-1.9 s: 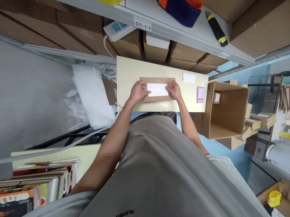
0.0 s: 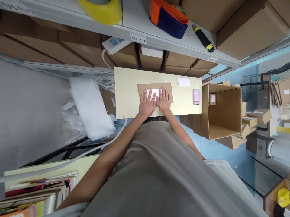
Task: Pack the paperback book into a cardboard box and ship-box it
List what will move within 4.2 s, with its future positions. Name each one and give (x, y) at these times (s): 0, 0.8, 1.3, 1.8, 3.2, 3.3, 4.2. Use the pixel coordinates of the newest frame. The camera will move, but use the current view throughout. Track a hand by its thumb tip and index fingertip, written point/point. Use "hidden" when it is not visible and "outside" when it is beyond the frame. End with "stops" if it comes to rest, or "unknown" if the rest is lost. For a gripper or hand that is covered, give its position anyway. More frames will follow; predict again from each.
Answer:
small brown cardboard box: (155, 93) (155, 93) (156, 96) (160, 106) (177, 106) (186, 106) (216, 119)
white shipping label: (154, 94) (155, 95) (155, 96) (159, 100) hidden hidden hidden
left hand: (156, 102)/(155, 93) (154, 112)/(148, 98) unknown
right hand: (157, 97)/(159, 89) (163, 103)/(165, 96) (172, 104)/(175, 103) (182, 103)/(177, 99) (189, 116)/(189, 109) (199, 114)/(197, 107) (220, 125)/(216, 125)

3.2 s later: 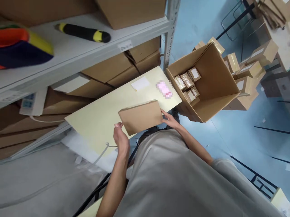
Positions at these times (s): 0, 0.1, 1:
small brown cardboard box: (141, 117) (146, 114) (205, 94)
left hand: (115, 126)/(121, 122) (120, 120)/(122, 115) (198, 92)/(197, 88)
right hand: (159, 120)/(157, 111) (165, 113)/(162, 104) (212, 98)/(209, 99)

